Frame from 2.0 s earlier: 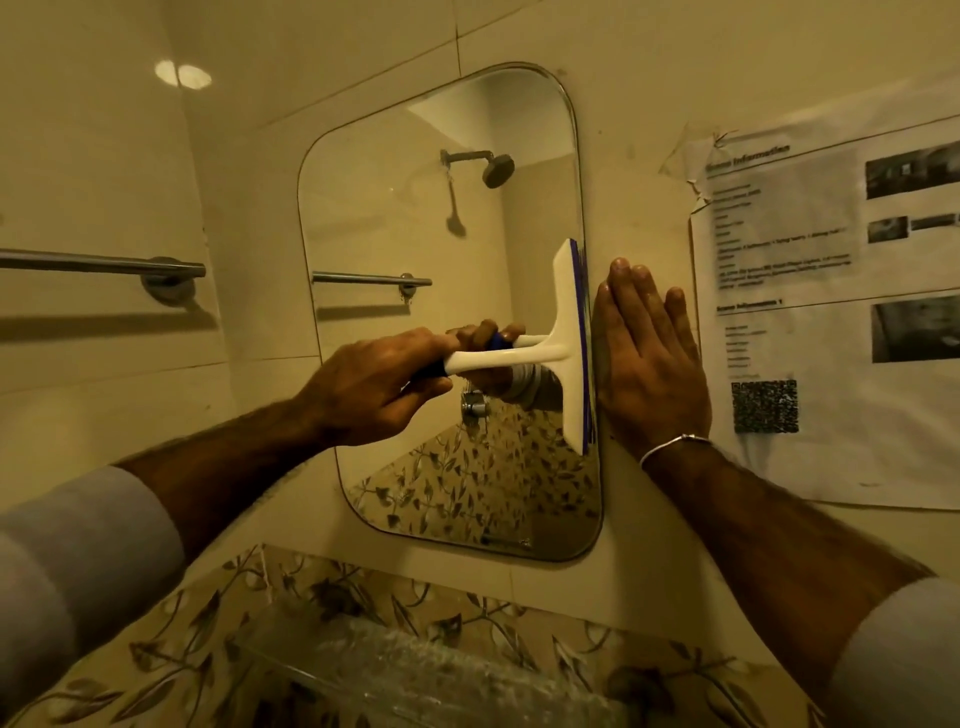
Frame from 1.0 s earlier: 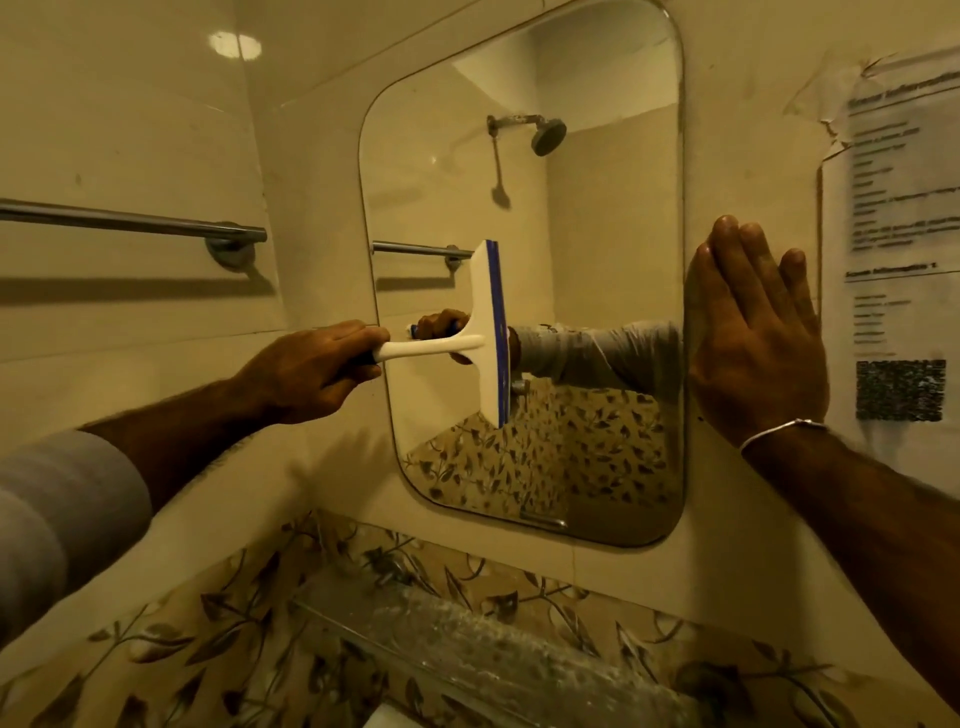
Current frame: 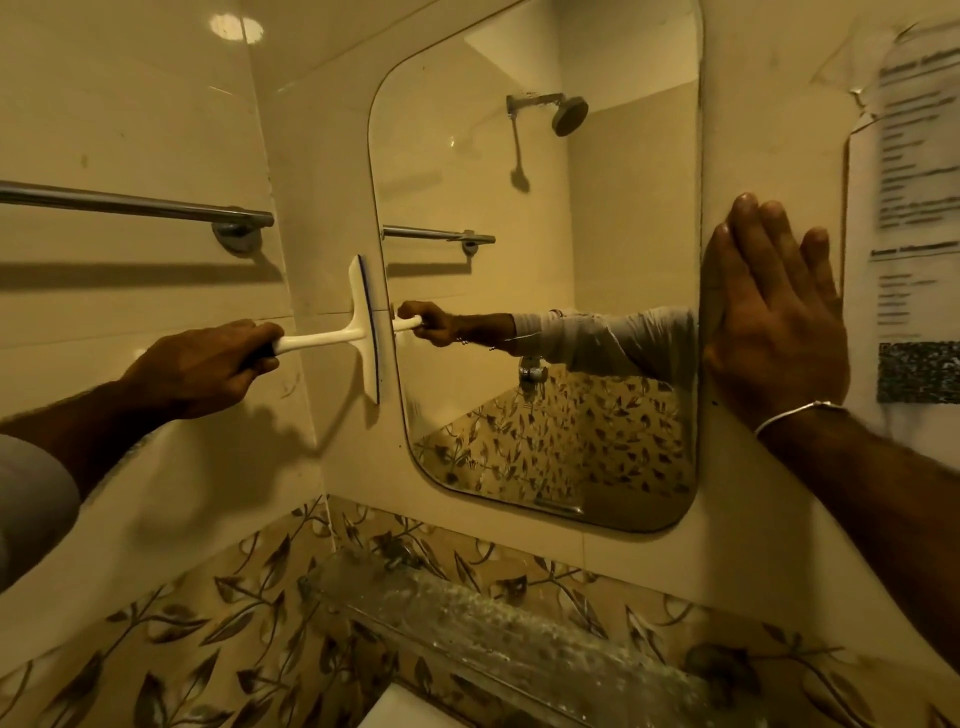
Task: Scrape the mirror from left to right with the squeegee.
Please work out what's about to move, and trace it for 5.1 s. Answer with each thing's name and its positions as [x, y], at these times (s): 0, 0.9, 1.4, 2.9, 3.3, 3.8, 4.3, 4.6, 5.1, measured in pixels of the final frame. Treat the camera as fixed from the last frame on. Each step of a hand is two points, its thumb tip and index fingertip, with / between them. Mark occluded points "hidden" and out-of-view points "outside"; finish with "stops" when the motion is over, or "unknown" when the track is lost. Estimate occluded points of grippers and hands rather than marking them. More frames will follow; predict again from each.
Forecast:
white and blue squeegee: [322, 339] [608, 440] [606, 439] [380, 428] [341, 430] [411, 446] [619, 521] [597, 517] [494, 507]
left hand: [274, 360]/[275, 351] [533, 458]/[540, 425] [540, 460]/[550, 428] [329, 450]/[337, 432] [295, 453]/[299, 441] [357, 475]/[364, 452] [560, 540]/[561, 511] [536, 531]/[540, 505] [443, 525]/[450, 505]

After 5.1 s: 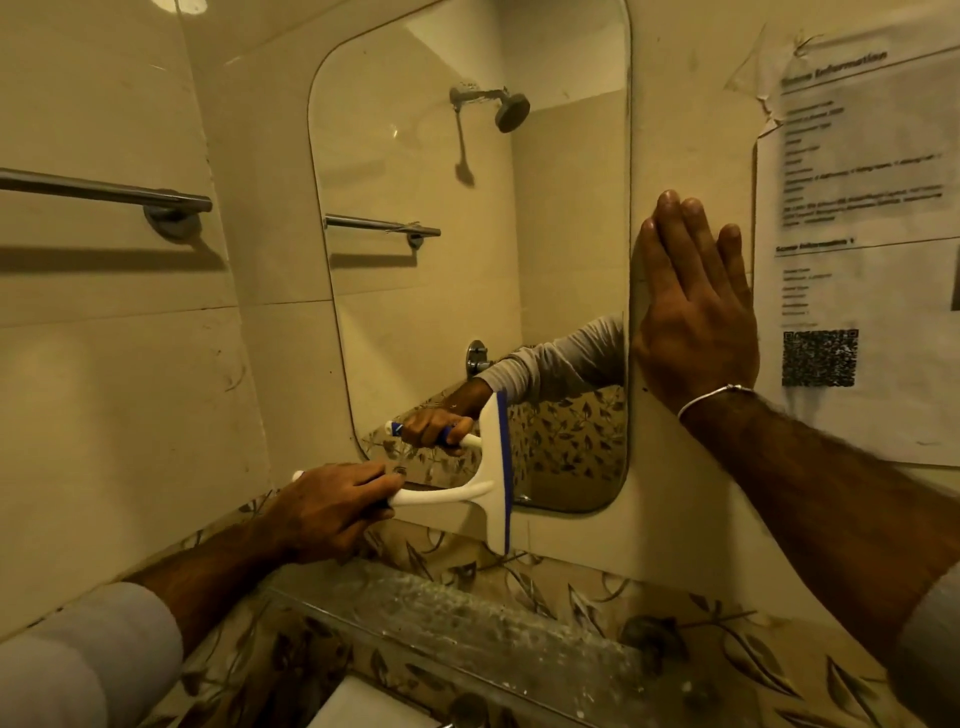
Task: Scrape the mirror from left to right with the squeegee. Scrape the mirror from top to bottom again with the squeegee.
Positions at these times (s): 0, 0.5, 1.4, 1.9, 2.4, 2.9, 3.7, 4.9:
white and blue squeegee: [442, 495] [317, 476] [276, 396] [205, 150] [266, 91] [298, 126] [328, 377] [310, 533]
left hand: [391, 514]/[399, 495] [266, 498]/[275, 480] [246, 445]/[246, 435] [238, 196]/[233, 202] [295, 132]/[283, 141] [319, 166]/[313, 173] [344, 420]/[340, 421] [312, 576]/[315, 562]
right hand: [662, 292]/[659, 210] [652, 294]/[657, 209] [649, 293]/[661, 213] [642, 288]/[654, 214] [371, 188]/[366, 201] [398, 216]/[381, 226] [649, 302]/[657, 214] [651, 301]/[658, 211]

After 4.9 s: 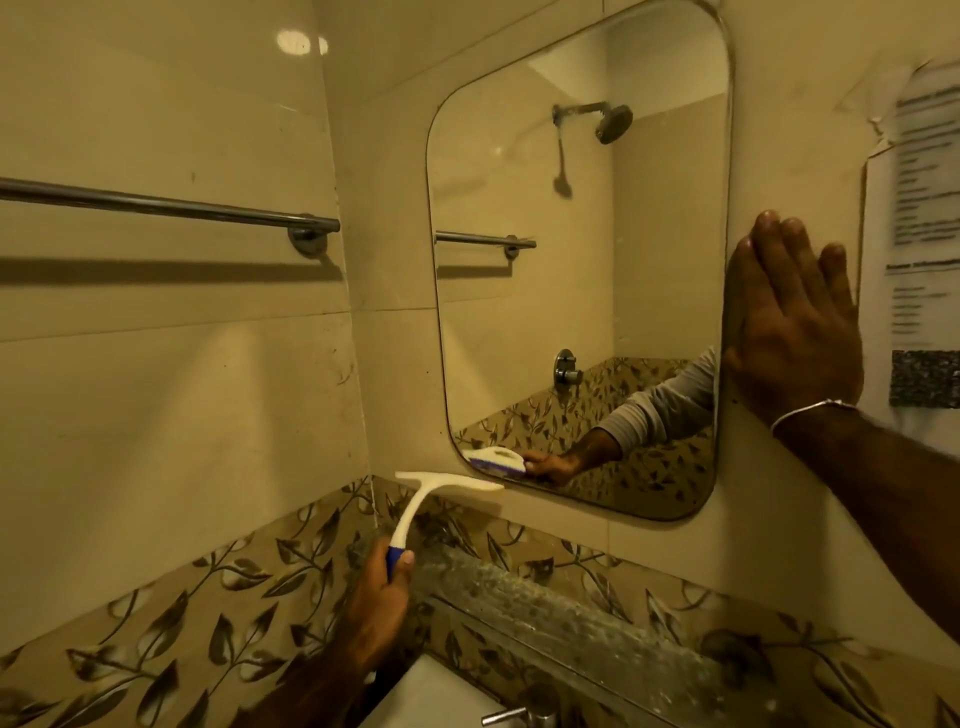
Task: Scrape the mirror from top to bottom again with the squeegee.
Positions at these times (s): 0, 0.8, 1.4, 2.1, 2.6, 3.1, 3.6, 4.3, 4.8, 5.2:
white and blue squeegee: [408, 513] [444, 112] [467, 280] [471, 492] [468, 524] [449, 363] [495, 108] [497, 321] [504, 512] [506, 536]
left hand: [409, 552]/[411, 540] [463, 152]/[451, 155] [484, 321]/[478, 321] [480, 538]/[479, 533] [472, 570]/[470, 565] [474, 405]/[466, 403] [517, 145]/[502, 156] [517, 364]/[508, 361] [513, 561]/[510, 552] [511, 584]/[499, 564]
right hand: [744, 317]/[755, 232] [617, 236]/[617, 198] [744, 289]/[758, 224] [745, 317]/[757, 229] [746, 308]/[759, 228] [751, 309]/[756, 230] [744, 312]/[757, 231] stops

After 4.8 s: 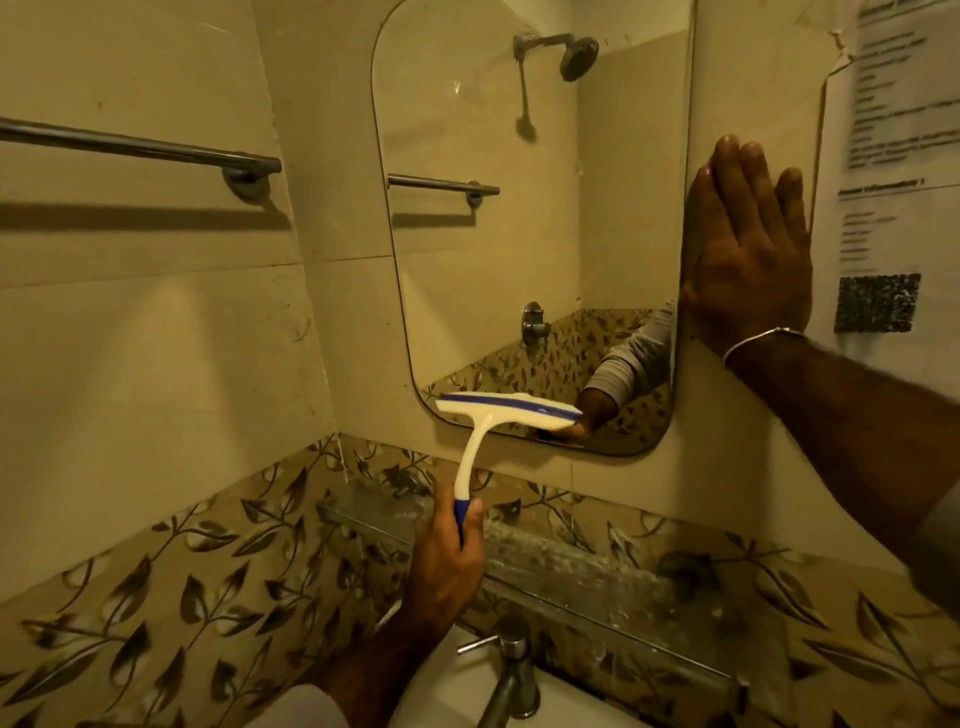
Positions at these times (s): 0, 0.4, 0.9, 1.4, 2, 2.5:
white and blue squeegee: [470, 456] [472, 479] [478, 510] [458, 174] [529, 40] [532, 317]
left hand: [480, 502]/[476, 494] [479, 524]/[467, 506] [481, 555]/[479, 553] [481, 226]/[473, 226] [555, 92]/[537, 97] [553, 366]/[545, 359]

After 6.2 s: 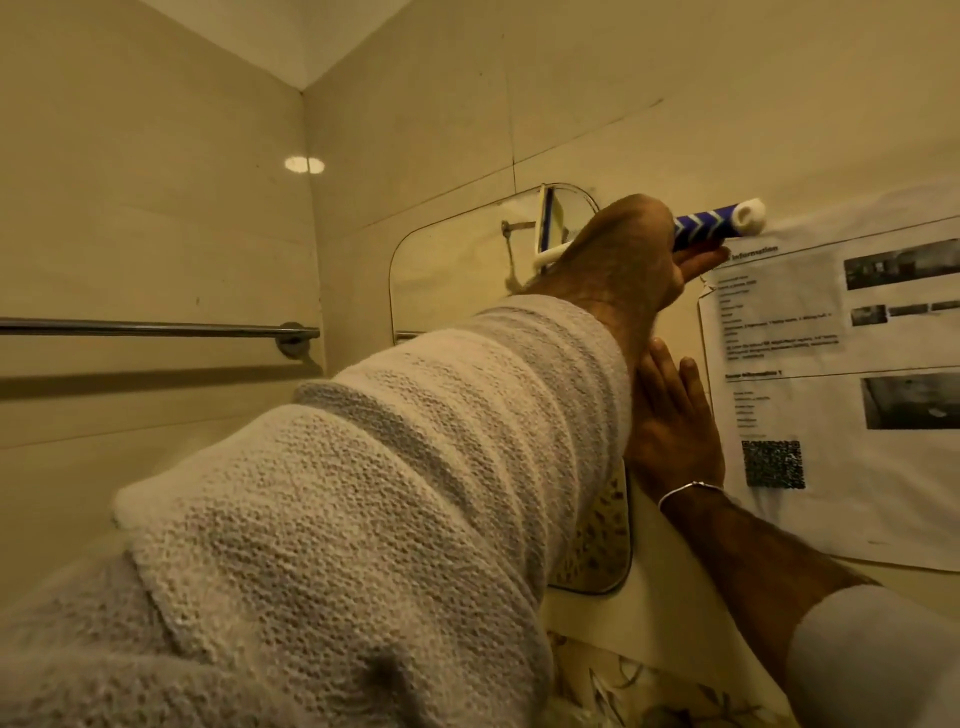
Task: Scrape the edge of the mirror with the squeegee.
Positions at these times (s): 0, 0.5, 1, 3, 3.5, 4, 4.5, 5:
white and blue squeegee: hidden hidden [536, 195] hidden hidden [477, 388] [413, 441] [434, 444]

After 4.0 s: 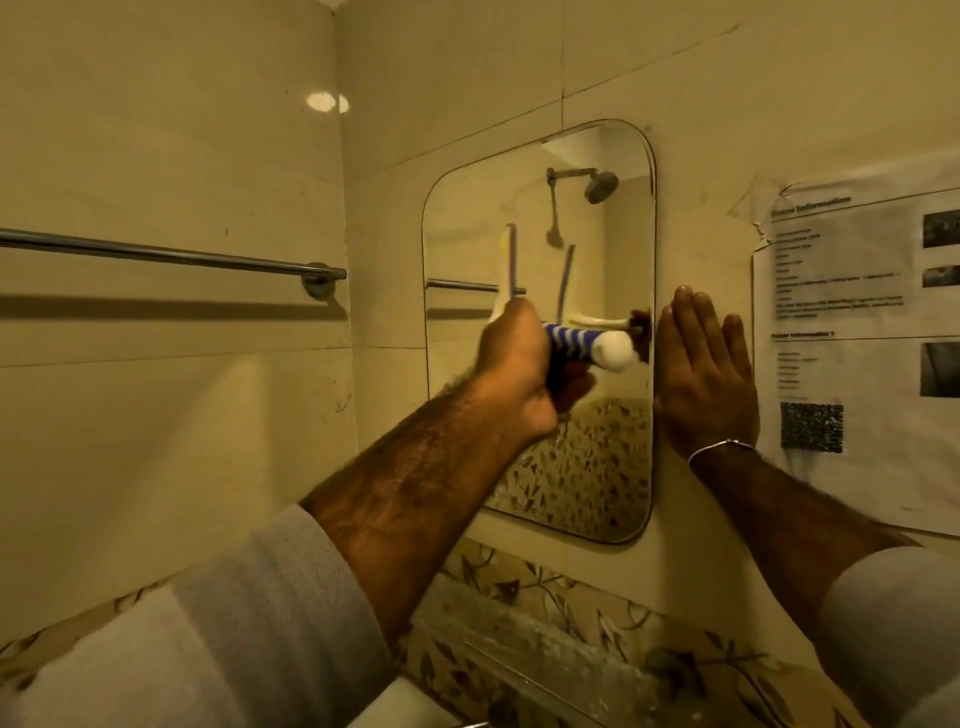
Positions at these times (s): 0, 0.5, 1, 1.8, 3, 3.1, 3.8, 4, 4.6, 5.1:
white and blue squeegee: [518, 330] [440, 387] [461, 391] [619, 440] [418, 468] [424, 474] [547, 533] [612, 563] [672, 603] [479, 252]
left hand: [534, 318]/[563, 337] [448, 370]/[468, 385] [481, 377]/[504, 394] [637, 423]/[674, 446] [430, 454]/[458, 470] [436, 462]/[464, 478] [563, 516]/[588, 535] [627, 549]/[654, 570] [686, 590]/[711, 615] [512, 290]/[497, 295]
right hand: [672, 359]/[676, 304] [666, 364]/[677, 304] [648, 352]/[681, 302] [656, 357]/[674, 301] [682, 362]/[681, 300] [679, 363]/[678, 300] [678, 358]/[676, 299] [678, 357]/[676, 299] [679, 360]/[676, 298] [669, 353]/[676, 304]

